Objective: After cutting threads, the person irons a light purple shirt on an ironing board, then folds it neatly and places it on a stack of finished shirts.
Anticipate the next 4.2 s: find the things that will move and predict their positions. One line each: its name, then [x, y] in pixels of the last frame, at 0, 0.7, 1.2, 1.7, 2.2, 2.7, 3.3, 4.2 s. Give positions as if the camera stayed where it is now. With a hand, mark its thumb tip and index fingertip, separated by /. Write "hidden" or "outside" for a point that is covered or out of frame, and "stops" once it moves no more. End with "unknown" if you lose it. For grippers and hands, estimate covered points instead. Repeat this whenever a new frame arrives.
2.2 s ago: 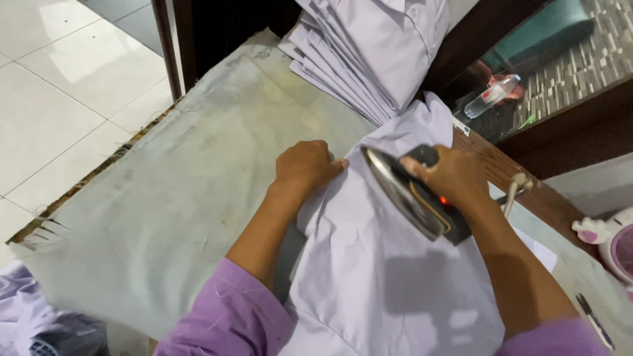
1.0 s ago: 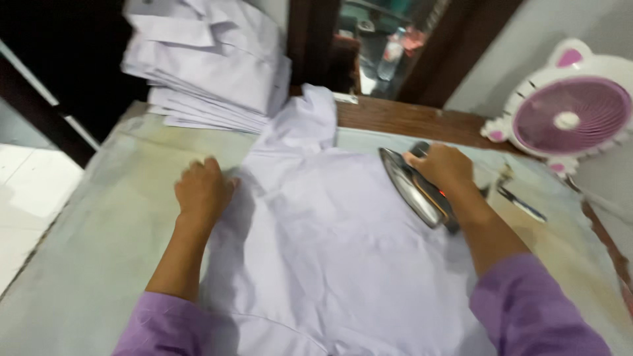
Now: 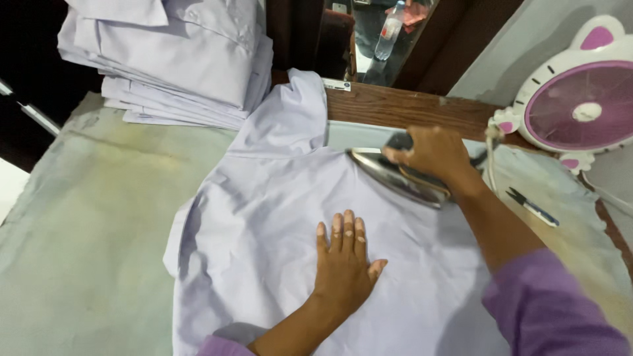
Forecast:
dark gray and chrome clothes iron: [405, 173] [391, 176] [467, 210] [437, 189] [366, 183] [349, 199] [478, 263] [484, 223]
left hand: [385, 267]/[359, 226] [370, 240]/[363, 222] [363, 251]/[345, 219] [325, 220]/[295, 192] [239, 175]/[238, 165] [225, 169]/[232, 167] [384, 266]/[365, 227] [390, 275]/[369, 234]
right hand: [385, 159]/[414, 159] [374, 151]/[399, 148] [450, 179]/[481, 183] [417, 171]/[441, 167] [349, 171]/[363, 160] [326, 188]/[349, 179] [460, 235]/[500, 235] [477, 192]/[508, 193]

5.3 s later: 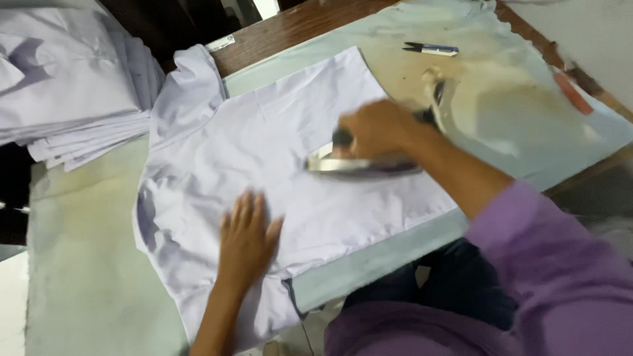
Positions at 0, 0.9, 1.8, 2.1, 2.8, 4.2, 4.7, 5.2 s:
dark gray and chrome clothes iron: [364, 156] [335, 227] [177, 282] [177, 285] [214, 290] [462, 170] [478, 150] [478, 150]
light purple long-sleeved shirt: [277, 178] [273, 193] [273, 192] [272, 191] [272, 191] [272, 191] [272, 191] [264, 205]
left hand: [281, 229]/[260, 203] [180, 305]/[183, 317] [167, 320]/[165, 327] [142, 337]/[127, 342] [147, 324]/[133, 317] [250, 311]/[230, 287] [290, 351]/[279, 340] outside/[97, 353]
right hand: [337, 164]/[351, 142] [323, 236]/[347, 213] [181, 294]/[196, 258] [167, 303]/[180, 270] [223, 294]/[241, 261] [433, 151]/[465, 143] [438, 189]/[429, 163] [452, 183]/[443, 179]

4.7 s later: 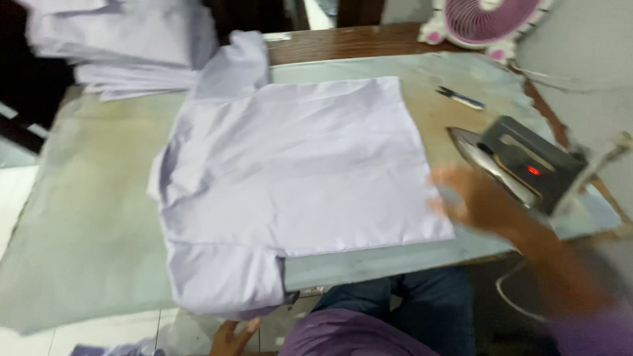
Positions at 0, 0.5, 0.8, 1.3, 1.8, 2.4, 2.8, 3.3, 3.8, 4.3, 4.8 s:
dark gray and chrome clothes iron: [519, 166] [519, 166] [519, 166] [519, 166] [519, 166] [519, 166] [519, 166] [390, 227] [228, 304] outside [102, 355]
light purple long-sleeved shirt: [292, 173] [283, 175] [287, 151] [290, 152] [298, 169] [291, 187] [291, 187] [291, 187] [265, 189] [242, 200] [242, 200]
left hand: [254, 326]/[246, 315] [101, 290]/[88, 260] [120, 88]/[140, 78] [153, 188]/[165, 201] [171, 222]/[169, 242] [230, 242]/[216, 225] [301, 271]/[292, 238] [164, 270]/[157, 270] [177, 265]/[173, 273] [90, 301]/[93, 310] [89, 312]/[86, 319]
right hand: [440, 210]/[438, 185] [453, 208]/[446, 203] [434, 161]/[430, 156] [444, 168]/[445, 176] [455, 190]/[451, 195] [412, 204]/[419, 188] [451, 228]/[457, 209] unknown

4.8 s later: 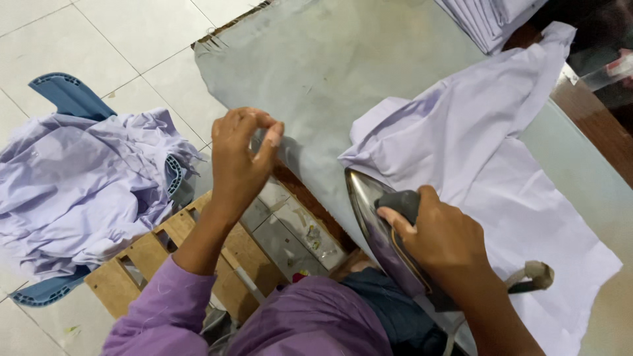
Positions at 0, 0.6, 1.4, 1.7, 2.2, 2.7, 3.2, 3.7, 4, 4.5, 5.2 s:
dark gray and chrome clothes iron: [398, 235] [499, 308] [522, 291] [534, 309] [540, 300] [584, 353] [547, 328] [555, 293] [571, 263] [596, 298] outside
light purple long-sleeved shirt: [485, 188] [479, 190] [476, 200] [474, 195] [470, 204] stops
left hand: [284, 133]/[277, 135] [360, 165]/[342, 132] [357, 164]/[344, 136] [355, 166]/[344, 136] [474, 261]/[490, 236] [467, 285]/[480, 248] [423, 259]/[433, 217] [421, 256]/[431, 218] [416, 254]/[434, 223] [382, 196]/[393, 180] [375, 205]/[383, 187]
right hand: [385, 216]/[422, 208] [478, 301]/[514, 315] [471, 269]/[510, 268] [489, 279]/[516, 274] [509, 262]/[539, 272] [572, 319]/[601, 344] [522, 304]/[556, 311] [544, 268]/[561, 268] [567, 232]/[578, 247] outside/[631, 293] [505, 160]/[499, 166]

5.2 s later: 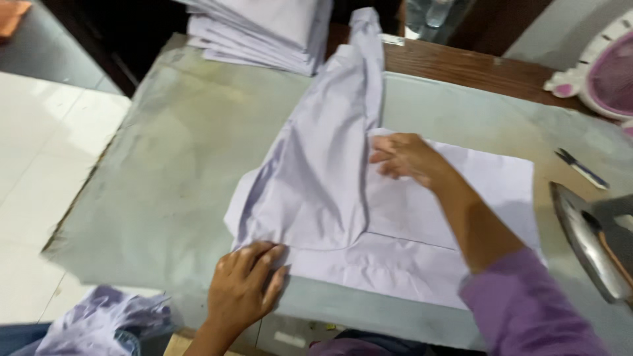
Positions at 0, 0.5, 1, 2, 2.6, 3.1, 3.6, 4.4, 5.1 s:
light purple long-sleeved shirt: [381, 203] [380, 207] [383, 215] [406, 217] [417, 220] [376, 214] [368, 206] [387, 225] [374, 226]
left hand: [285, 275]/[283, 254] [285, 274]/[279, 248] [283, 271]/[277, 247] [275, 242]/[289, 212] [371, 271]/[375, 221] [342, 120]/[347, 105] [329, 62]/[319, 57] [298, 122]/[285, 108] [443, 274]/[438, 232]
right hand: [383, 149]/[384, 154] [463, 194]/[456, 182] [437, 229]/[437, 205] [559, 263]/[562, 247] [488, 243]/[504, 216] [484, 157]/[482, 151] [475, 164]/[478, 159] [535, 223]/[526, 211] [512, 220]/[516, 209]

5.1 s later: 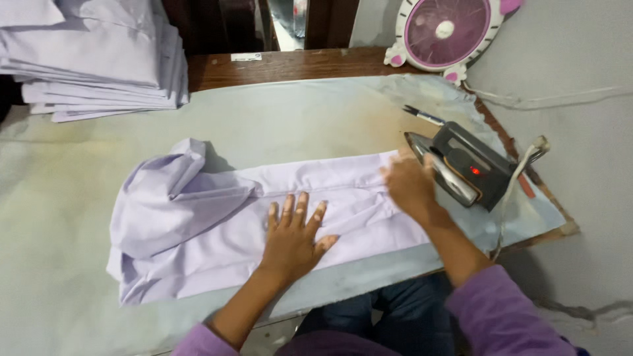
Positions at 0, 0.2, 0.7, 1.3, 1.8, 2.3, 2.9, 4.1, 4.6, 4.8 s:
dark gray and chrome clothes iron: [460, 166] [451, 167] [381, 162] [319, 188] [316, 188] [316, 187] [279, 182] [273, 181] [332, 181] [363, 178]
light purple long-sleeved shirt: [277, 218] [277, 218] [277, 218] [264, 229] [246, 242] [275, 233] [273, 227] [259, 232] [268, 231] [267, 227]
left hand: [336, 239]/[325, 207] [325, 243]/[316, 217] [59, 188]/[78, 193] [159, 173]/[159, 173] [70, 298]/[129, 285] [175, 181]/[167, 166] [162, 199]/[158, 184] [151, 194]/[157, 193] [158, 201]/[157, 190] [153, 199]/[149, 188]
right hand: [387, 175]/[388, 166] [447, 143]/[464, 135] [353, 143]/[375, 136] [298, 180]/[312, 165] [294, 175]/[317, 165] [298, 177]/[311, 157] [265, 175]/[275, 158] [254, 180]/[270, 165] [310, 181]/[326, 166] [336, 163]/[367, 162]

